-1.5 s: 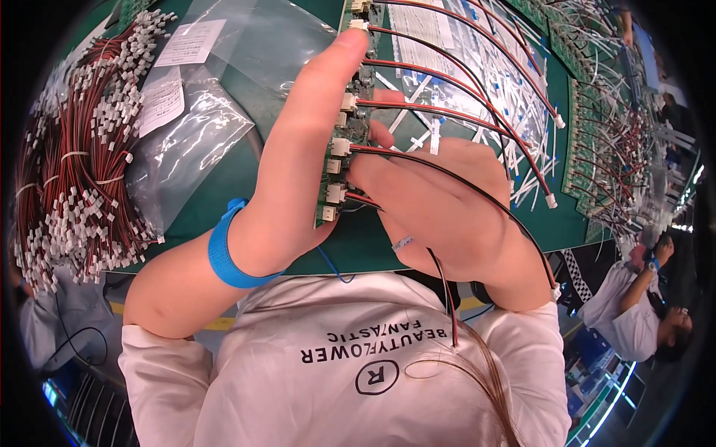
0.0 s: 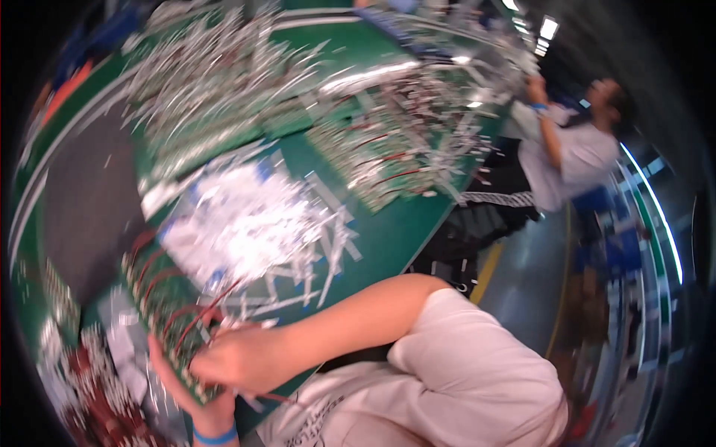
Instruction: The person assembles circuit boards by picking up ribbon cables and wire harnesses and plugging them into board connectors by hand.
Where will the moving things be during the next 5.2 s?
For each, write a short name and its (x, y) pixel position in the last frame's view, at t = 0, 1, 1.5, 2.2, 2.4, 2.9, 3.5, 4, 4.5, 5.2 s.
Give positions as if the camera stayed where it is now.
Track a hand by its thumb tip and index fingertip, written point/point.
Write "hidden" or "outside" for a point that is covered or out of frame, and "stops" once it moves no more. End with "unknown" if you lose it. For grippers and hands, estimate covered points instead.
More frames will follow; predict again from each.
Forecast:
green circuit board panel with red-black wires: (170, 324) (129, 355) (162, 328) (176, 321) (181, 324) (199, 340) (202, 342) (209, 339) (209, 338) (192, 307)
white ribbon cable with blue tips: hidden (201, 363) (247, 385) (260, 393) (281, 394) (267, 392) (268, 394) (274, 381) (279, 376) hidden
white ribbon cable with blue tips: hidden (217, 315) (224, 290) (223, 311) (234, 321) (241, 341) (250, 346) (252, 346) (244, 351) hidden
left hand: (193, 354)/(160, 319) (106, 372)/(108, 311) (124, 337)/(151, 284) (140, 322)/(175, 280) (142, 326)/(176, 288) (156, 327)/(183, 282) (165, 329)/(194, 288) (171, 325)/(203, 290) (177, 326)/(206, 295) (178, 327)/(217, 304)
right hand: (229, 386)/(217, 375) (213, 289)/(216, 289) (225, 277)/(217, 288) (226, 316)/(227, 310) (234, 330)/(226, 325) (235, 351)/(213, 345) (241, 353)/(219, 351) (245, 355)/(223, 352) (245, 358)/(219, 353) (239, 361)/(214, 350)

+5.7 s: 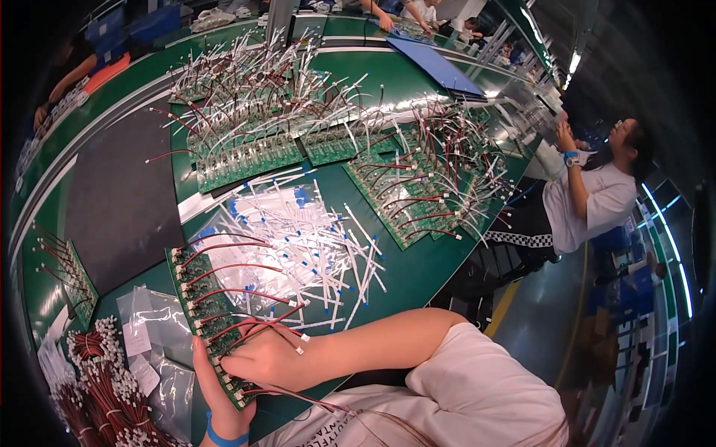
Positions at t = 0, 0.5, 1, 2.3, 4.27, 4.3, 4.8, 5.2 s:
green circuit board panel with red-black wires: (208, 324) (205, 324) (200, 340) (227, 356) (223, 367) (224, 367) (230, 368) (231, 365)
white ribbon cable with blue tips: hidden (286, 389) (277, 396) (271, 413) (275, 395) (275, 395) (274, 374) (285, 378)
white ribbon cable with blue tips: hidden (234, 348) (232, 349) (267, 354) (240, 350) (240, 350) (244, 345) (242, 344)
left hand: (193, 341)/(225, 320) (177, 329)/(211, 306) (159, 339)/(209, 309) (199, 346)/(242, 338) (208, 370)/(202, 317) (205, 367)/(206, 315) (201, 350)/(228, 312) (203, 349)/(230, 316)
right hand: (250, 384)/(243, 371) (243, 367)/(230, 336) (255, 279)/(262, 288) (254, 367)/(239, 355) (241, 351)/(233, 343) (241, 350)/(234, 342) (246, 354)/(241, 346) (239, 355)/(237, 348)

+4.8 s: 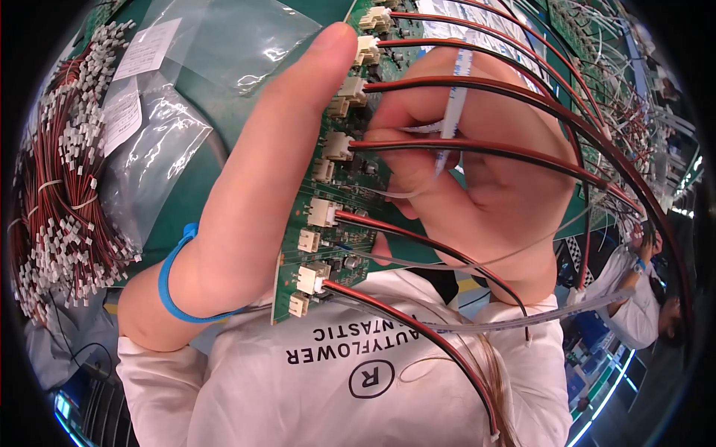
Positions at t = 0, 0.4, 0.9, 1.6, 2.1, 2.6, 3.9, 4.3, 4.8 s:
green circuit board panel with red-black wires: (347, 156) (352, 148) (336, 124) (413, 56) (405, 56) (372, 55) (339, 80) (365, 114) (376, 133)
white ribbon cable with blue tips: (492, 259) (500, 280) (516, 220) (339, 329) (197, 384) (164, 368) (363, 360) (395, 363) (406, 359)
white ribbon cable with blue tips: (450, 129) (432, 122) (419, 105) outside outside outside (433, 83) (503, 187) (520, 202)
white ribbon cable with blue tips: (420, 129) (404, 130) (409, 159) (574, 71) (566, 63) (502, 79) hidden hidden (471, 198)
left hand: (312, 54)/(448, 39) (312, 58)/(439, 49) (287, 50)/(411, 48) outside/(472, 81) outside/(463, 95) outside/(442, 75) (228, 9)/(413, 37) (238, 24)/(419, 88) (282, 18)/(430, 99)
right hand: (382, 143)/(388, 121) (360, 137)/(371, 119) (404, 126)/(398, 94) (612, 61)/(617, 68) (645, 82)/(651, 73) (514, 118)/(535, 77) (446, 152)/(449, 121) (407, 164)/(424, 138) (410, 160)/(424, 145)

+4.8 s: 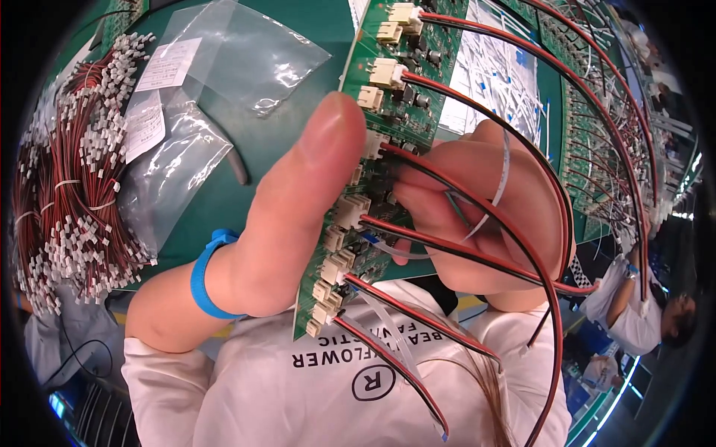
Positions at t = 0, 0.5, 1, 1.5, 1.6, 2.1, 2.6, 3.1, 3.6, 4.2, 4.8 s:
green circuit board panel with red-black wires: (375, 156) (370, 161) (368, 167) (337, 161) (326, 152) (311, 150) (313, 163) (328, 163) (317, 155) (292, 157) (294, 141)
white ribbon cable with blue tips: (403, 341) (402, 331) (419, 314) (427, 308) (432, 296) (436, 235) (433, 256) (442, 279) (447, 291) (434, 290) (454, 224)
white ribbon cable with blue tips: (492, 207) (473, 187) (431, 174) (406, 161) (439, 134) (359, 98) (370, 121) (394, 131) (380, 135) (360, 116) (344, 74)
white ribbon cable with blue tips: (453, 207) (446, 204) (453, 172) (460, 130) (462, 120) (452, 59) (475, 84) (505, 116) (477, 126) (473, 72) (469, 15)
left hand: (301, 63)/(418, 127) (325, 61)/(420, 133) (337, 72)/(416, 152) (288, 67)/(402, 91) (305, 69)/(410, 77) (263, 145)/(315, 62) (308, 195)/(275, 46) (345, 179)/(268, 38) (351, 242)/(297, 29) (338, 210)/(198, 30) (354, 203)/(233, 16)
right hand: (403, 178)/(413, 165) (410, 212)/(402, 157) (380, 217)/(373, 162) (422, 145)/(404, 81) (451, 133)/(481, 70) (498, 107)/(449, 160) (361, 174)/(356, 137) (359, 181)/(350, 156) (339, 175)/(331, 162) (349, 198)/(342, 143) (369, 250)/(352, 204)

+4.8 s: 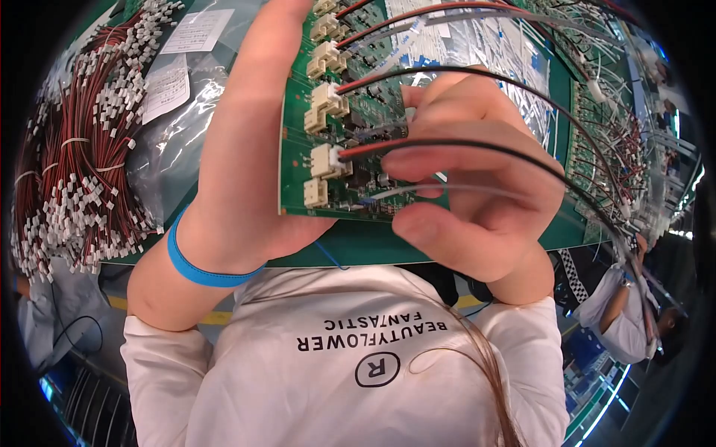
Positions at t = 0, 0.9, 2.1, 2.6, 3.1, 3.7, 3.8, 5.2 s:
green circuit board panel with red-black wires: (347, 101) (380, 121) (322, 41) (336, 35) (321, 26) (335, 16) (349, 10) (378, 93)
white ribbon cable with blue tips: (492, 190) (481, 271) (327, 343) (360, 355) hidden hidden hidden (367, 324)
white ribbon cable with blue tips: (403, 47) (456, 124) (351, 27) (349, 55) outside (312, 10) (354, 37) (452, 152)
white ribbon cable with blue tips: (515, 17) (505, 171) (347, 215) (384, 251) (278, 288) (357, 307) (371, 279) hidden
white ribbon cable with blue tips: hidden hidden (478, 98) (511, 98) (496, 104) hidden hidden (464, 106)
left hand: (403, 162)/outside (368, 100)/(427, 29) outside/(412, 22) outside/(415, 8) outside outside outside (343, 18)/(430, 75)
right hand: (404, 216)/(398, 165) (392, 181)/(390, 154) (484, 56)/(493, 44) (517, 66)/(511, 60) (491, 59)/(485, 61) (492, 66)/(486, 60) (528, 55)/(535, 40) (475, 119)/(481, 118)

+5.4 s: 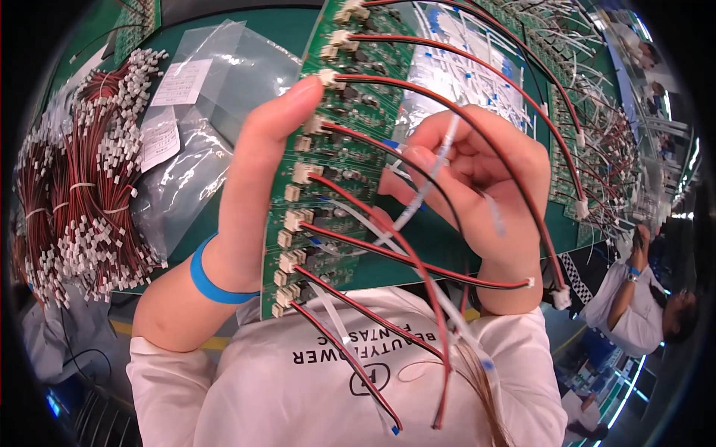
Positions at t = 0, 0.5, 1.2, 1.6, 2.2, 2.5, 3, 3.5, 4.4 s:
green circuit board panel with red-black wires: (333, 156) (341, 173) (346, 178) (348, 179) (334, 176) (337, 179) (336, 181) (333, 168) (323, 143)
white ribbon cable with blue tips: (352, 352) (355, 340) (369, 324) (372, 318) (368, 343) (368, 336) (372, 331) (379, 335) (360, 351)
white ribbon cable with blue tips: (420, 196) (438, 200) (426, 208) (414, 229) (422, 201) (424, 198) (411, 204) (419, 201) (380, 213)
white ribbon cable with blue tips: (425, 274) (422, 272) (409, 261) (410, 260) (415, 269) (421, 264) (411, 267) (428, 260) (391, 274)
white ribbon cable with blue tips: (431, 168) (402, 196) (417, 207) (424, 212) (396, 180) (418, 190) (407, 198) (397, 180) (442, 102)
left hand: (289, 73)/(380, 104) (310, 174)/(315, 92) (297, 123)/(383, 127) (322, 120)/(400, 141) (300, 94)/(389, 139) (293, 97)/(389, 127) (326, 85)/(392, 163) (323, 70)/(389, 142) (236, 66)/(383, 87)
right hand: (404, 164)/(405, 145) (374, 188)/(377, 165) (374, 198)/(372, 178) (365, 191)/(369, 189) (369, 198)/(361, 172) (365, 192)/(366, 172) (361, 185)/(355, 168) (355, 194)/(353, 168) (463, 106)/(454, 107)

